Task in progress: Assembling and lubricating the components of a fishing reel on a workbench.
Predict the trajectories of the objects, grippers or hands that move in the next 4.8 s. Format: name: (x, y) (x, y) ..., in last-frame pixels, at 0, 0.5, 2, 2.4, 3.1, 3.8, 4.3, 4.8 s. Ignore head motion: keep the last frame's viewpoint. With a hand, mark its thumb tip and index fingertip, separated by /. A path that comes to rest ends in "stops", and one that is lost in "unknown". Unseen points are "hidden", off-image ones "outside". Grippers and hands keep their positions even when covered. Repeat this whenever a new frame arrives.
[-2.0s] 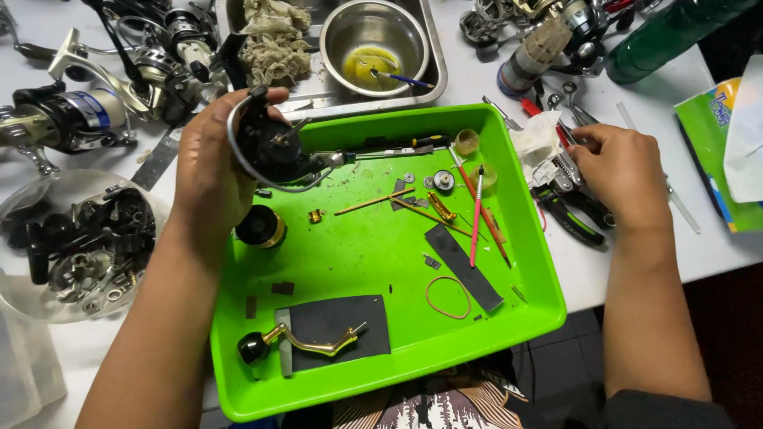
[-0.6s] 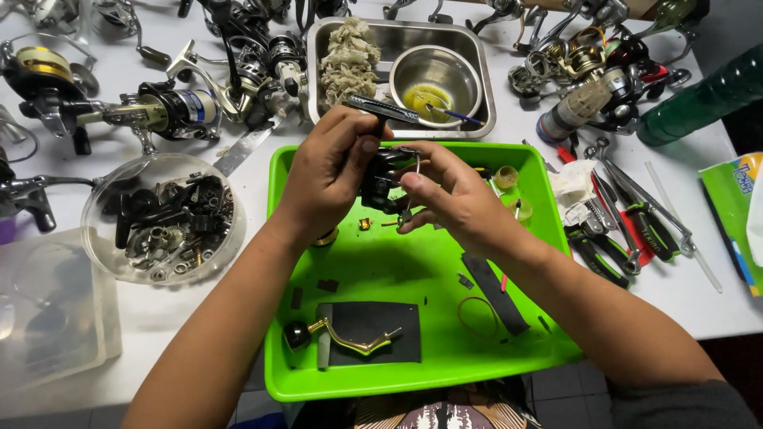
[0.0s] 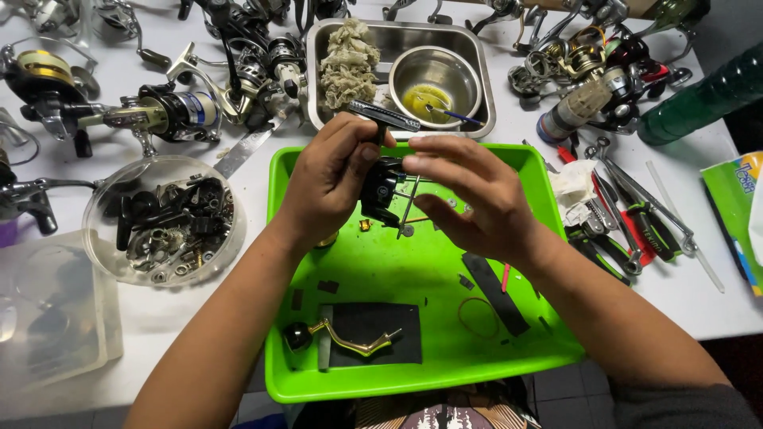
black spinning fishing reel body: (379, 185) (375, 177) (376, 176) (401, 179) (436, 155) (437, 152) (408, 193) (393, 179)
left hand: (372, 144)/(388, 145) (348, 135)/(377, 134) (366, 133)/(385, 123) (394, 188)/(399, 134) (359, 151)/(405, 184) (366, 164)/(410, 178) (369, 146)/(401, 156) (370, 154)/(391, 108)
right hand: (415, 197)/(402, 163) (416, 200)/(411, 216) (414, 206)/(382, 199) (433, 237)/(429, 175) (447, 225)/(493, 146) (456, 226)/(491, 133) (442, 240)/(440, 230) (430, 234)/(432, 136)

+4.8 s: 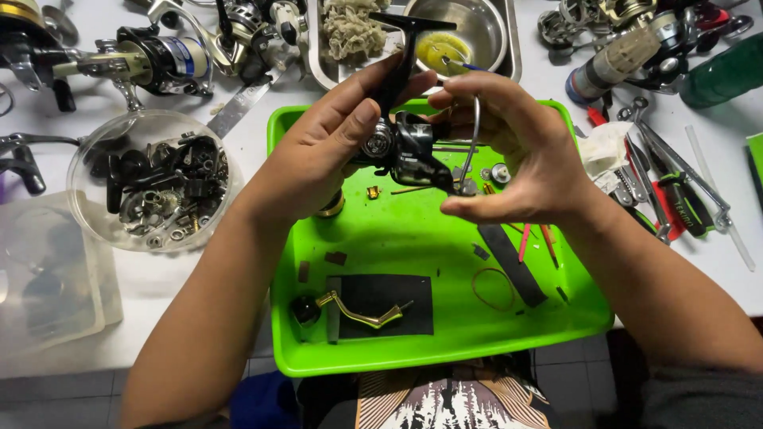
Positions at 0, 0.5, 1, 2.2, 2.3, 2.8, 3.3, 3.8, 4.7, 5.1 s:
black spinning fishing reel body: (403, 143) (400, 82) (497, 112) (512, 115) (514, 114) (517, 115) (522, 112) (549, 93) (520, 106) (515, 107)
gold reel handle with black knob: (345, 312) (345, 312) (345, 312) (449, 167) (459, 158) (469, 147) (469, 143) (465, 160) (430, 126) (456, 114)
left hand: (376, 112)/(402, 58) (390, 107)/(405, 43) (459, 173)/(478, 95) (453, 179)/(441, 174) (460, 169)/(446, 165) (467, 163)/(455, 156) (467, 161)/(459, 141) (427, 227)/(440, 189) (375, 135)/(390, 108) (421, 150)/(431, 113)
right hand: (442, 206)/(449, 92) (476, 117)/(467, 56) (591, 103)/(572, 90) (613, 87)/(595, 140) (614, 90)/(595, 143) (611, 99)/(594, 148) (599, 107)/(585, 159) (618, 92)/(601, 143) (593, 86)/(575, 142) (579, 89)/(562, 140)

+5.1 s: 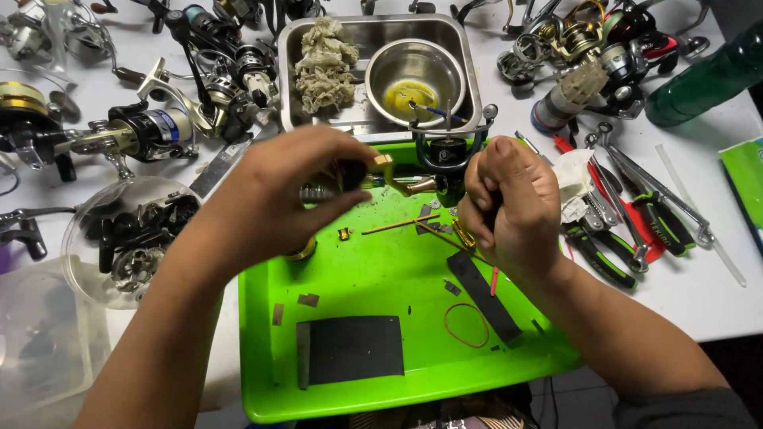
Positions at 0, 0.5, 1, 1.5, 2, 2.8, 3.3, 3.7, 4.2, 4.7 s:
black spinning fishing reel body: (447, 160) (445, 159) (449, 150) (461, 162) (456, 174) (452, 193) (468, 192) (479, 189) (487, 184) (528, 166)
gold reel handle with black knob: (386, 174) (391, 200) (394, 211) (417, 221) (396, 194) (387, 201) (398, 208) (410, 209) (433, 224) (446, 204)
left hand: (366, 204)/(370, 171) (373, 238)/(379, 207) (366, 267)/(379, 236) (395, 288)/(404, 251) (372, 217)/(375, 192) (370, 200)/(364, 180) (375, 203)/(361, 191) (387, 205)/(364, 205) (457, 277)/(405, 264) (412, 230)/(398, 227)
right hand: (499, 142)/(495, 186) (489, 143)/(487, 185) (504, 128)/(495, 176) (521, 119)/(512, 174) (519, 136)/(516, 189) (522, 145)/(517, 198) (543, 150)/(528, 205) (578, 141)/(559, 200) (567, 175)/(548, 230) (669, 185)/(615, 252)

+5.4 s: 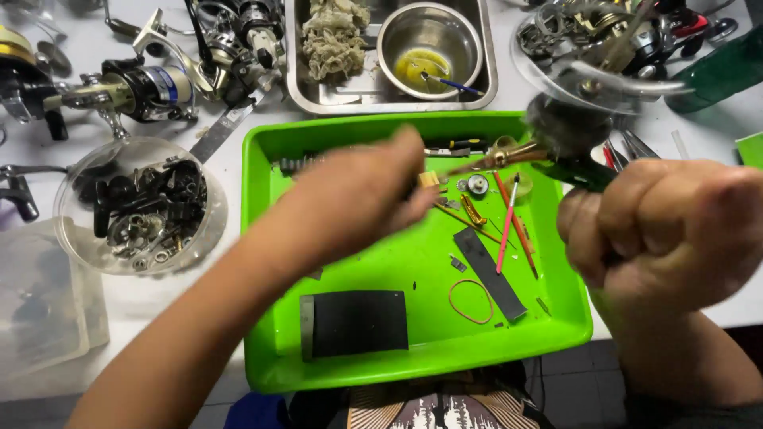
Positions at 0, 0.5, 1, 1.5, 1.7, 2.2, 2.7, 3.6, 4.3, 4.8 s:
black spinning fishing reel body: (570, 129) (511, 161) (513, 95) (486, 92) (476, 109) (480, 124) (498, 114) (514, 114) (472, 161) (507, 123)
gold reel handle with black knob: (459, 170) (421, 160) (433, 132) (430, 163) (423, 168) (426, 182) (441, 165) (445, 186) (414, 170) (433, 177)
left hand: (440, 214)/(414, 187) (425, 150)/(389, 151) (266, 65)/(294, 69) (423, 253)/(426, 196) (420, 223)/(432, 191) (404, 252)/(405, 221) (418, 214)/(420, 179) (417, 232)/(421, 196) (399, 195)/(392, 150) (405, 233)/(404, 200)
right hand: (656, 191)/(625, 254) (618, 180)/(581, 243) (609, 70)/(576, 143) (591, 78)/(558, 165) (566, 84)/(544, 165) (577, 86)/(561, 169) (590, 98)/(569, 180) (616, 125)/(589, 207) (593, 146)/(572, 227) (615, 116)/(593, 195)

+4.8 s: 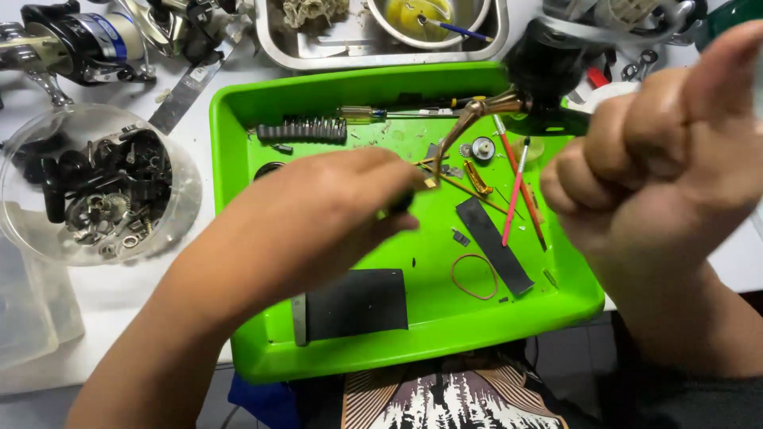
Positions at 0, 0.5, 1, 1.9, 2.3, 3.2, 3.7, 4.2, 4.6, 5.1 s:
black spinning fishing reel body: (548, 74) (529, 103) (585, 74) (519, 92) (567, 81) (542, 105) (600, 79) (543, 102) (533, 121) (624, 63)
gold reel handle with black knob: (444, 145) (433, 109) (466, 128) (440, 112) (429, 93) (457, 120) (467, 136) (469, 171) (455, 142) (474, 143)
left hand: (410, 214)/(409, 174) (417, 134)/(414, 75) (394, 185)/(414, 153) (411, 145)/(425, 104) (400, 138)/(408, 92) (423, 162)/(432, 97) (419, 189)/(429, 144) (434, 236)/(447, 188) (422, 189)/(433, 135) (425, 193)/(421, 173)
right hand: (730, 59)/(652, 168) (720, 103)/(658, 198) outside/(706, 202) (685, 108)/(631, 206) outside/(680, 200) (653, 113)/(623, 201) outside/(695, 199) (643, 122)/(611, 200) (642, 147)/(611, 226) outside/(710, 207)

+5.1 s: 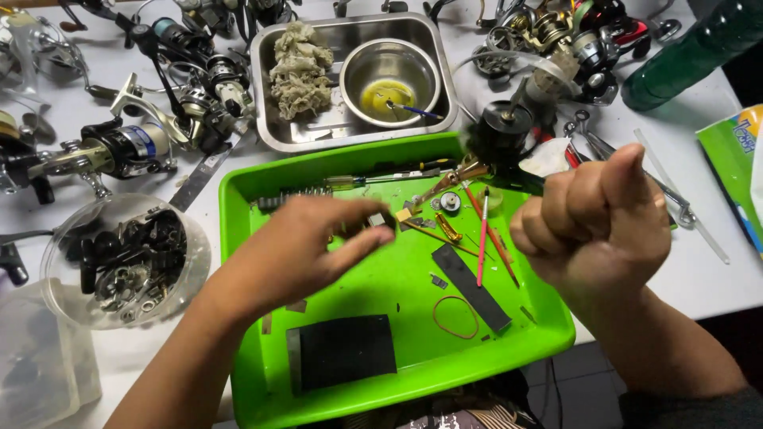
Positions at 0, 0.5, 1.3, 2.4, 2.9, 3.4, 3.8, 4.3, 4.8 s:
black spinning fishing reel body: (501, 141) (479, 149) (470, 142) (427, 151) (434, 142) (437, 147) (432, 146) (424, 160) (430, 147)
gold reel handle with black knob: (420, 200) (426, 235) (411, 203) (375, 182) (379, 190) (400, 203) (387, 214) (367, 169) (365, 158)
left hand: (383, 242)/(383, 227) (311, 198)/(312, 176) (387, 262)/(391, 234) (353, 249)/(333, 144) (353, 233)/(358, 217) (383, 254)/(391, 204) (311, 171)/(304, 112) (359, 170)/(353, 141) (348, 182)/(340, 161)
right hand: (622, 162)/(588, 236) (581, 167)/(561, 235) (560, 140)/(547, 212) (498, 150)/(502, 216) (519, 112)/(523, 185) (515, 114)/(520, 184) (513, 118)/(516, 189) (484, 136)/(495, 201) (518, 121)/(520, 197)

